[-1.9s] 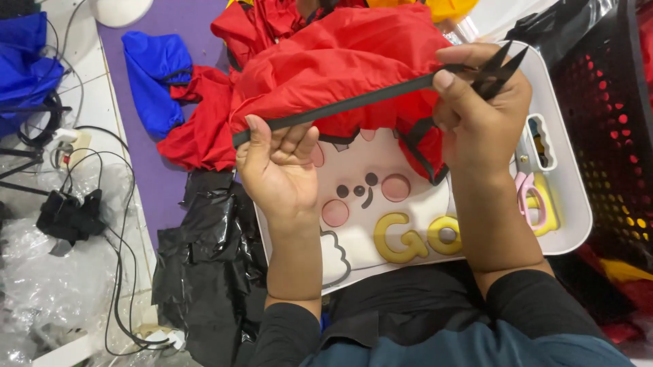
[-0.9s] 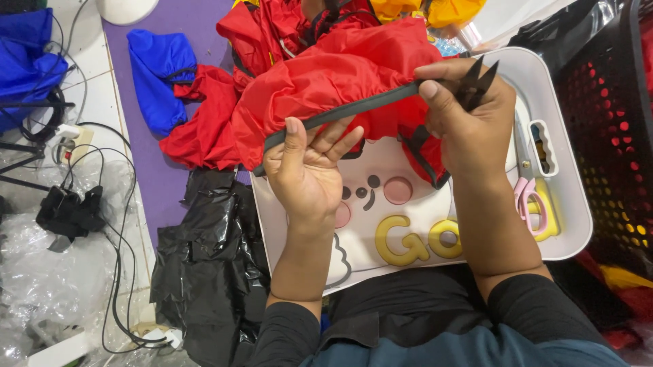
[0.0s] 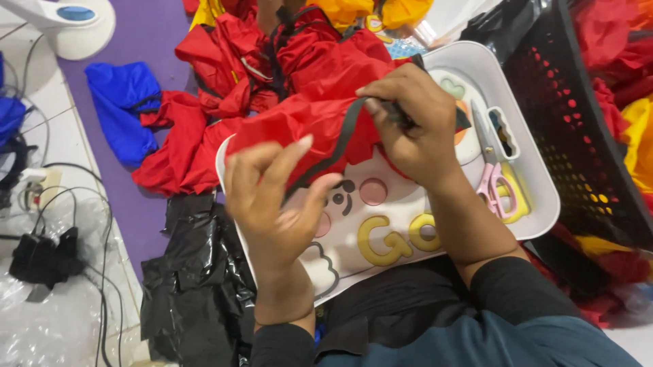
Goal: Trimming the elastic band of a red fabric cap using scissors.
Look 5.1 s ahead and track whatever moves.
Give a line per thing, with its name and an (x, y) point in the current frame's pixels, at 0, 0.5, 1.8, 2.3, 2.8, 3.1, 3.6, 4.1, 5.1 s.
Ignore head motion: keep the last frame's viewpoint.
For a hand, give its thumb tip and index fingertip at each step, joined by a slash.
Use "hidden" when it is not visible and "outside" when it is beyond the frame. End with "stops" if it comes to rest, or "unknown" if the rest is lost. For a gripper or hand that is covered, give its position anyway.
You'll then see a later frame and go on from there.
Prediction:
red fabric cap with dark elastic band: (316, 127) (316, 139) (324, 120) (311, 136) (325, 144) (324, 144) (306, 143) (293, 132) (320, 116)
black thread snips: (434, 118) (411, 108) (355, 167) (402, 139) (425, 97) (427, 93) (403, 104) (407, 108) (416, 117)
left hand: (342, 171)/(307, 144) (299, 142)/(311, 139) (309, 140)/(313, 139) (255, 141)/(258, 141) (273, 154)/(275, 171) (273, 153)/(270, 151) (217, 144)/(216, 149) (214, 178)/(203, 175) (261, 153)/(269, 164)
right hand: (369, 95)/(362, 96) (371, 105)/(376, 117) (325, 139)/(327, 131) (365, 94)/(368, 100) (391, 83)/(396, 94) (392, 76)/(395, 87) (401, 91)/(376, 76) (318, 158)/(294, 138) (392, 86)/(392, 88)

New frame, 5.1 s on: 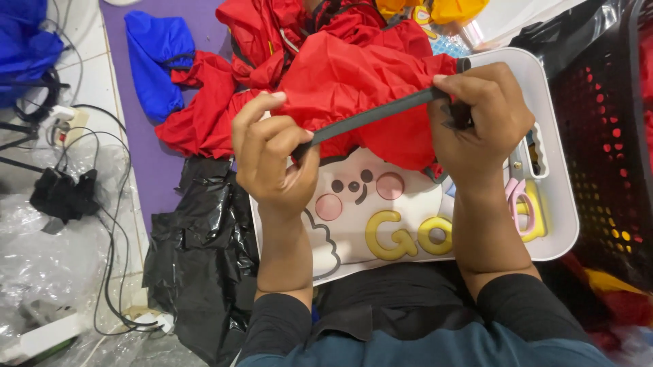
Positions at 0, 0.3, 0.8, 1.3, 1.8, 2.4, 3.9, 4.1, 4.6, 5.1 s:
red fabric cap with dark elastic band: (362, 97) (367, 93) (332, 112) (359, 168) (350, 175) (339, 180) (334, 168) (333, 169) (336, 170) (341, 165)
black thread snips: (459, 114) (466, 110) (496, 115) (500, 76) (513, 94) (451, 146) (500, 189) (503, 192) (516, 195) (530, 193)
left hand: (296, 124)/(304, 135) (301, 119)/(305, 131) (218, 126)/(200, 158) (258, 179)/(262, 197) (239, 205)/(252, 223) (293, 193)/(306, 194) (299, 203)/(299, 221) (301, 204)/(302, 221) (269, 214)/(270, 241) (279, 214)/(290, 233)
right hand: (440, 78)/(442, 81) (450, 75)/(442, 67) (454, 85)/(448, 90) (458, 91)/(463, 95) (471, 102)/(477, 107) (413, 122)/(416, 113) (466, 143)/(473, 160) (464, 148)/(475, 167) (492, 146)/(497, 169) (484, 168)/(490, 159)

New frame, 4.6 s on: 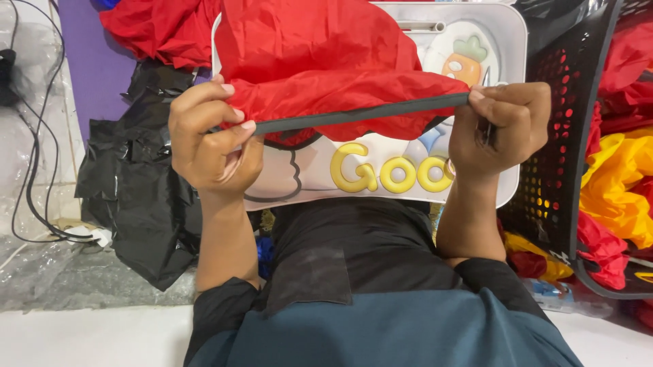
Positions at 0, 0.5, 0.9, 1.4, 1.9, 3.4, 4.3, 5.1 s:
red fabric cap with dark elastic band: (326, 71) (333, 66) (328, 83) (318, 56) (338, 71) (326, 71) (331, 69) (333, 70)
black thread snips: (488, 133) (501, 131) (486, 102) (405, 136) (467, 135) (471, 141) (414, 141) (414, 123)
left hand: (246, 105)/(245, 132) (258, 106)/(268, 126) (312, 111)/(311, 112) (372, 124)/(366, 109) (270, 111)/(274, 128) (352, 132)/(349, 127) (364, 133)/(363, 124) (350, 121)/(349, 115)
right hand: (478, 82)/(478, 104) (467, 102)/(474, 93) (457, 83)/(450, 87) (377, 114)/(385, 100) (461, 84)/(459, 97) (422, 140)/(432, 112) (372, 129)/(383, 126) (398, 136)/(396, 99)

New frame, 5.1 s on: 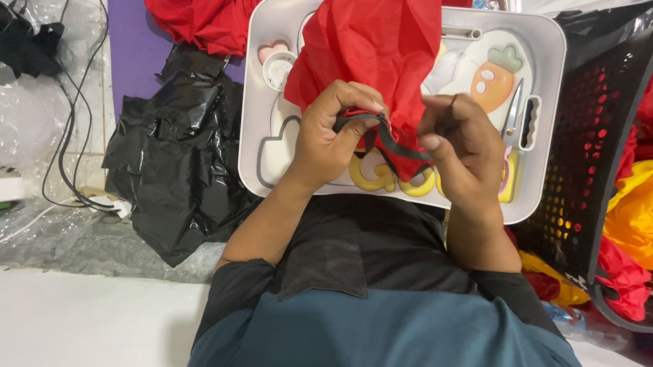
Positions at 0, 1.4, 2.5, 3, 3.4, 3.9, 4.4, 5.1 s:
black thread snips: (443, 124) (421, 131) (404, 142) (429, 136) (412, 142) (405, 142) (413, 143) (405, 142)
left hand: (379, 115)/(380, 109) (382, 134)/(377, 121) (380, 138)/(375, 124) (383, 125)/(381, 119) (382, 131)/(376, 134) (381, 135)/(377, 142) (386, 140)/(380, 144) (387, 140)/(379, 149)
right hand: (425, 135)/(427, 99) (422, 142)/(412, 112) (399, 149)/(402, 124) (421, 147)/(431, 116) (404, 153)/(415, 126) (398, 152)/(410, 128) (409, 154)/(421, 129) (401, 148)/(407, 129)

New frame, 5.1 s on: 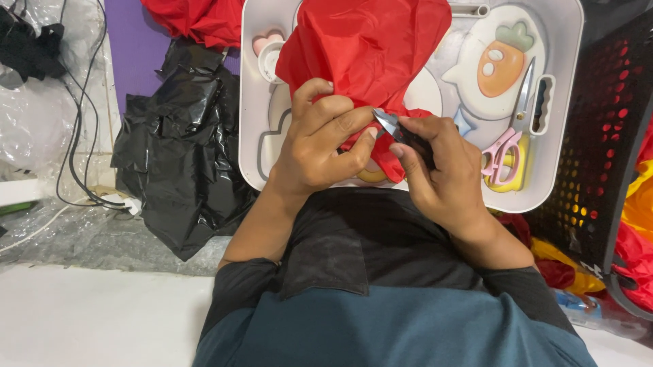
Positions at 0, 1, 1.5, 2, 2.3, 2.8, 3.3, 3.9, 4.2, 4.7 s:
red fabric cap with dark elastic band: (364, 59) (361, 58) (373, 58) (374, 63) (373, 65) (374, 66) (375, 66) (374, 67) (373, 69) (370, 65)
black thread snips: (402, 135) (414, 125) (409, 125) (390, 132) (387, 133) (388, 135) (388, 137) (393, 138) (415, 127) (408, 131)
left hand: (381, 133)/(374, 143) (375, 118)/(369, 116) (370, 117)/(362, 109) (371, 123)/(366, 111) (371, 126)/(367, 115) (372, 132)/(369, 119) (374, 134)/(370, 121) (372, 133)/(370, 120) (374, 129)/(382, 115) (375, 120)/(377, 111)
right hand: (398, 141)/(405, 121) (415, 135)/(413, 105) (410, 135)/(407, 103) (394, 143)/(389, 112) (393, 144)/(388, 116) (392, 147)/(389, 120) (388, 144)/(387, 122) (394, 150)/(392, 121) (419, 140)/(414, 115) (419, 142)/(416, 117)

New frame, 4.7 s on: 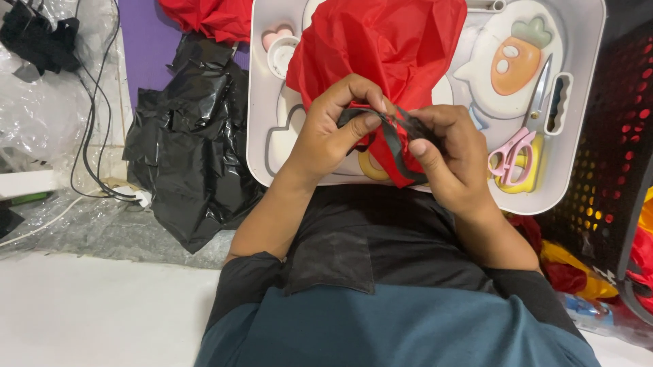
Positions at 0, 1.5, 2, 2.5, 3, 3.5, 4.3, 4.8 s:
red fabric cap with dark elastic band: (380, 59) (380, 64) (376, 65) (370, 67) (369, 67) stops
black thread snips: (417, 127) (417, 129) (418, 129) (405, 136) (422, 131) (406, 135) (413, 133) (423, 132)
left hand: (384, 116)/(386, 107) (383, 121)/(382, 109) (382, 128)/(382, 113) (389, 135)/(388, 121) (387, 131)/(387, 118) (387, 135)/(385, 121) (383, 125)/(383, 112) (387, 131)/(384, 115)
right hand: (428, 139)/(425, 113) (403, 138)/(405, 111) (402, 138)/(404, 111) (401, 144)/(403, 117) (410, 141)/(411, 118) (404, 141)/(404, 119) (402, 139)/(407, 117) (408, 143)/(413, 118)

